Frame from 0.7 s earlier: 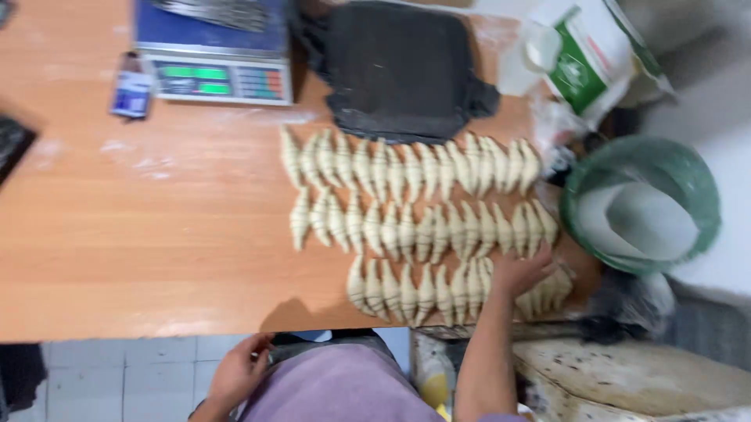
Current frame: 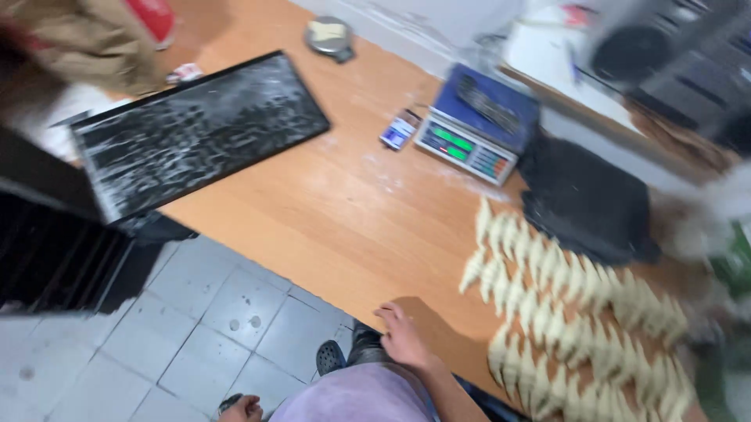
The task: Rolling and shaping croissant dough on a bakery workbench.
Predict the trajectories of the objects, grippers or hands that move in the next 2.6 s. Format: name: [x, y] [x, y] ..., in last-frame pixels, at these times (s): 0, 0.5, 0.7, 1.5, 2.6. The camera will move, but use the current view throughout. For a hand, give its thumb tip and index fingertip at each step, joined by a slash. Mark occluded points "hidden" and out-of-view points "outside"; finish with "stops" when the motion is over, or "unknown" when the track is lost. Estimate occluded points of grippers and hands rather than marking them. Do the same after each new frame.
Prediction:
black rectangular baking tray: [197, 135] [197, 135] [197, 135] [207, 264] [179, 255]
left hand: [262, 404]/[258, 394] [214, 370]/[207, 355] [166, 297]/[163, 299] [32, 296]/[49, 314] outside
right hand: [387, 335]/[377, 312] [327, 249]/[322, 241] [290, 228]/[283, 217] [324, 202]/[314, 212] [209, 266]/[233, 278]

